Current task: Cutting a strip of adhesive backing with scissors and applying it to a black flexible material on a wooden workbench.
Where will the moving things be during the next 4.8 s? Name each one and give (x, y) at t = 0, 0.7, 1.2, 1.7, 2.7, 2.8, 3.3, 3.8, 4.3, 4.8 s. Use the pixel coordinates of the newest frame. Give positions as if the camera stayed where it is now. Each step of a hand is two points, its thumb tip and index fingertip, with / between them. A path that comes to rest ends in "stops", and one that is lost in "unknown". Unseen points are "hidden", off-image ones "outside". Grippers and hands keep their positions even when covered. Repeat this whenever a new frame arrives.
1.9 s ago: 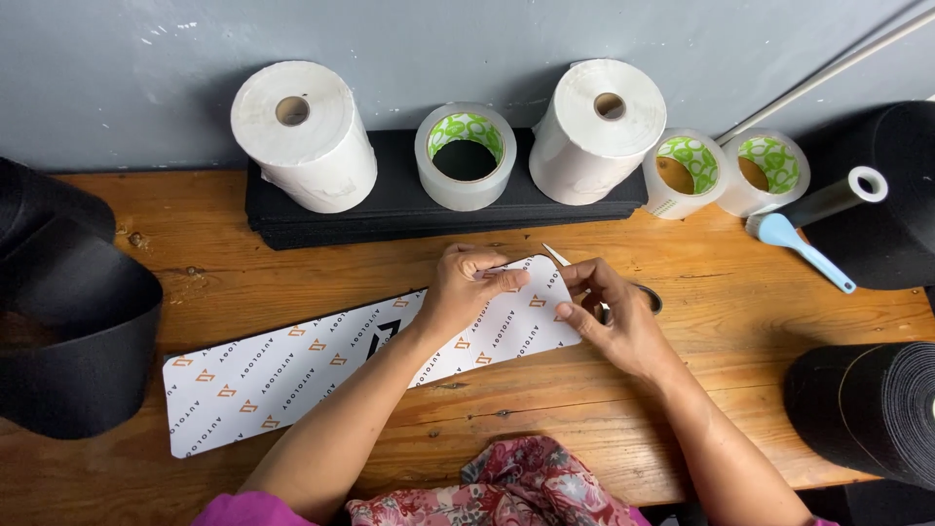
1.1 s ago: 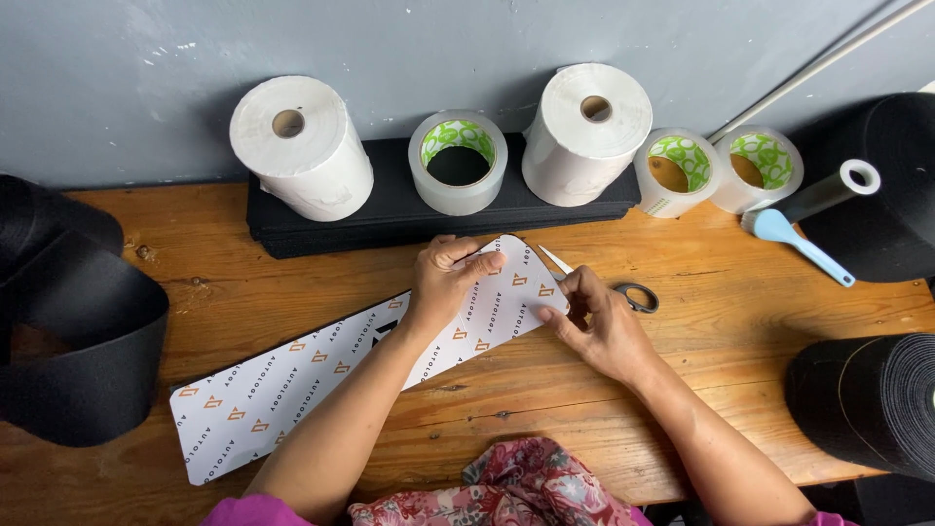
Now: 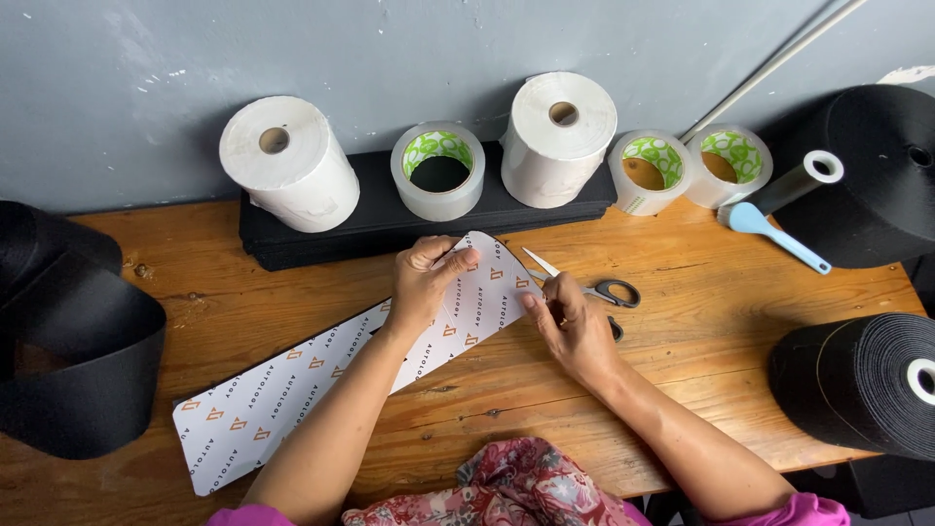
white printed backing sheet with black strip: (362, 361) (366, 380) (367, 396) (365, 398) (365, 392) (363, 394) (354, 393) stops
black-handled scissors: (577, 286) (577, 286) (577, 286) (577, 286) (577, 286) (577, 286) (585, 294) (605, 295) (553, 314) (542, 320)
left hand: (478, 253)/(475, 257) (515, 284)/(509, 208) (532, 319)/(524, 307) (532, 318)/(521, 303) (517, 288)/(515, 280) (515, 285)/(512, 278) (506, 280)/(502, 273) (504, 285)/(499, 287) (502, 292)/(498, 290) (503, 293)/(499, 287)
right hand: (529, 298)/(548, 306) (526, 309)/(548, 316) (528, 323)/(549, 324) (526, 324)/(546, 319) (528, 309)/(528, 301) (540, 302)/(541, 295) (606, 333)/(619, 309) (619, 333)/(629, 320) (548, 363)/(547, 338) (530, 368)/(544, 344)

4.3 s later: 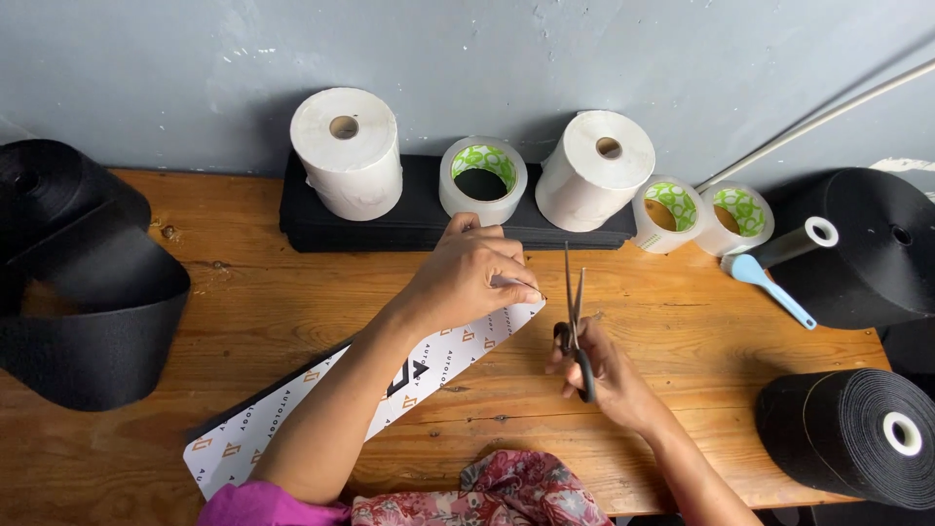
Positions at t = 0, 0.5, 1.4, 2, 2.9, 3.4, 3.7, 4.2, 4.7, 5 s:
right hand: (569, 372)/(564, 351) (548, 376)/(558, 357) (541, 373)/(557, 359) (537, 373)/(552, 365) (537, 373)/(566, 360) (536, 372)/(567, 361) (536, 373)/(569, 360) (538, 373)/(573, 360) (544, 368)/(578, 361) (562, 357)/(595, 351)

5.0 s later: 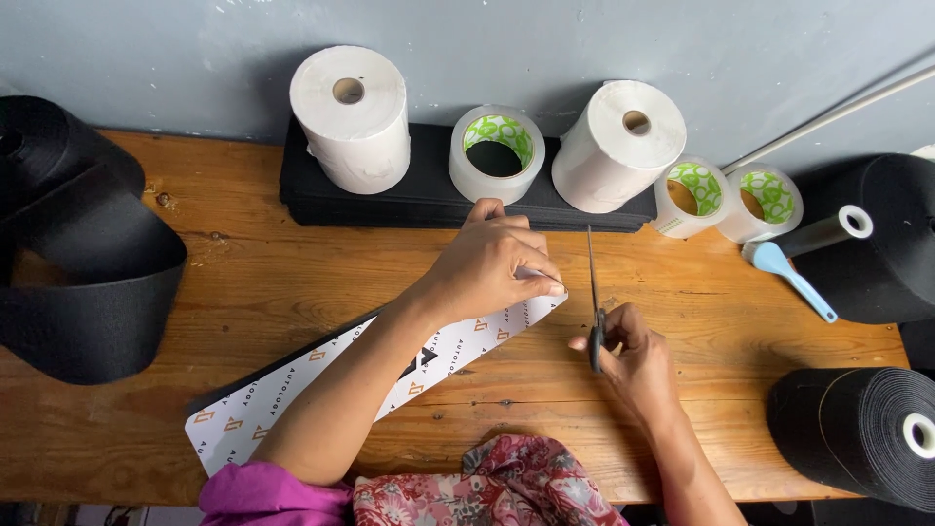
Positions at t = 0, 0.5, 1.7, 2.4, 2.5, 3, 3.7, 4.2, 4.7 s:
white printed backing sheet with black strip: (390, 364) (390, 364) (436, 327) (532, 294) (536, 292) (523, 273) (501, 267) (506, 314) (499, 318)
left hand: (555, 287)/(557, 283) (558, 291)/(557, 284) (564, 296)/(572, 195) (413, 349)/(403, 320) (409, 355)/(404, 319) (353, 293)/(350, 273) (362, 274)/(365, 263) (359, 280)/(365, 292) (364, 280)/(379, 291)
right hand: (573, 342)/(608, 337) (626, 354)/(641, 331) (579, 276)/(575, 324) (693, 242)/(675, 271) (703, 240)/(704, 291) (703, 293)/(692, 292) (640, 292)/(631, 284) (674, 403)/(677, 342) (555, 326)/(552, 302)

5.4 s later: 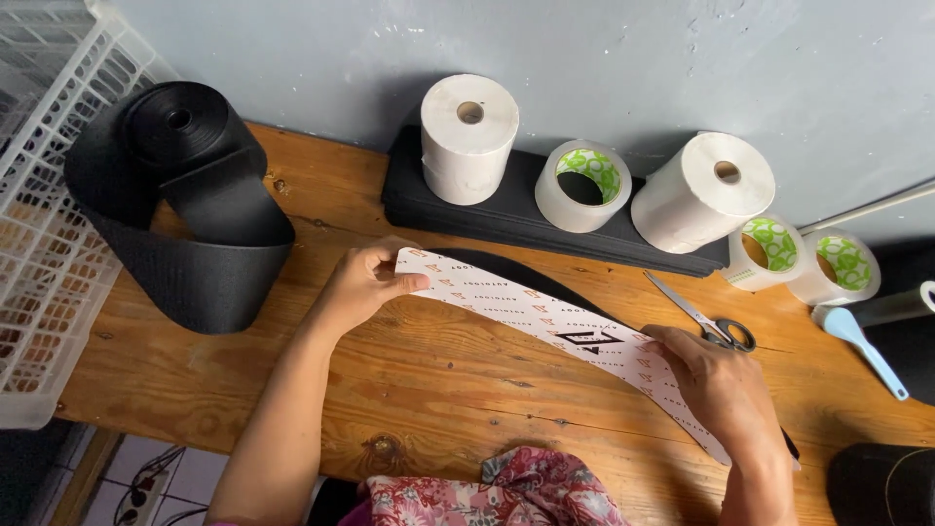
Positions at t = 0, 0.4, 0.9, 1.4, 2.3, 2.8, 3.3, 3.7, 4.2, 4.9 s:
white printed backing sheet with black strip: (584, 338) (588, 329) (581, 331) (584, 330) (561, 315) (528, 288) (515, 279) (522, 273) (528, 269) (531, 271)
left hand: (428, 280)/(427, 266) (439, 291)/(438, 281) (431, 284)/(439, 270) (441, 285)/(445, 280) (408, 257)/(412, 268) (374, 240)/(351, 261) (354, 251)/(351, 250) (355, 246)/(351, 242) (382, 239)/(371, 232) (374, 246)/(364, 236)
right hand: (664, 352)/(651, 332) (676, 361)/(656, 334) (655, 363)/(658, 347) (660, 363)/(663, 348) (681, 362)/(706, 357) (680, 339)/(685, 316) (678, 323)/(683, 311) (678, 313)/(679, 316) (691, 311)/(692, 316) (697, 313)/(702, 322)

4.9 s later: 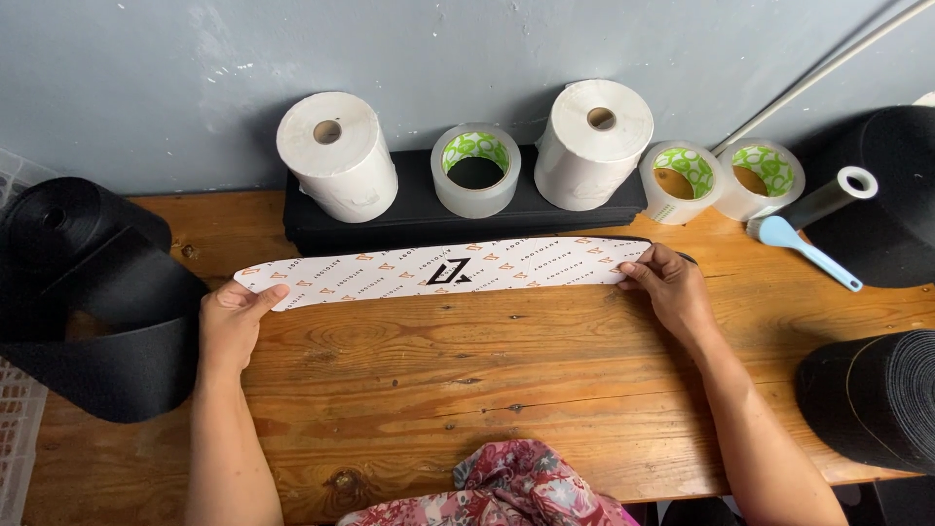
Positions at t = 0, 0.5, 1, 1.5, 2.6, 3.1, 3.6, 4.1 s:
white printed backing sheet with black strip: (450, 269) (451, 269) (453, 273) (449, 273) (446, 278) (461, 276) (492, 284) (497, 284)
left hand: (287, 288)/(276, 281) (292, 287)/(279, 279) (293, 286)/(275, 285) (289, 286)/(278, 277) (292, 287)/(282, 277) (298, 292)/(288, 279) (325, 297)/(316, 306) (329, 296)/(315, 302)
right hand: (627, 264)/(634, 272) (629, 264)/(634, 272) (628, 269)/(636, 273) (627, 276)/(636, 281) (638, 287)/(642, 292) (649, 277)/(658, 284) (674, 282)/(665, 285) (681, 283)/(670, 279)

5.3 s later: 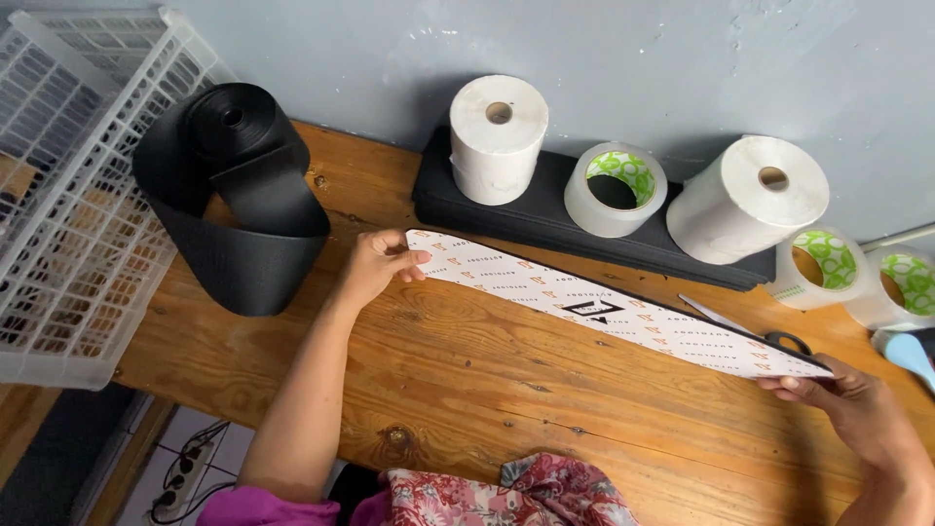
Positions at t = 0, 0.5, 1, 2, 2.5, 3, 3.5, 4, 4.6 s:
white printed backing sheet with black strip: (593, 308) (586, 317) (584, 310) (614, 355) (651, 434) (646, 435) (646, 428) (651, 429) (646, 437)
left hand: (430, 257)/(412, 265) (423, 261)/(419, 264) (421, 255)/(417, 256) (463, 267)/(439, 277) (541, 321)/(527, 326) (547, 316)/(533, 323) (541, 314)/(529, 323) (548, 313)/(554, 300) (521, 297)/(519, 294)
right hand: (785, 384)/(770, 378) (777, 392)/(765, 385) (775, 386)/(762, 375) (824, 386)/(833, 367) (573, 315)/(570, 302) (599, 296)/(602, 315) (593, 291)/(593, 307) (591, 289)/(590, 305) (582, 362)/(594, 293)

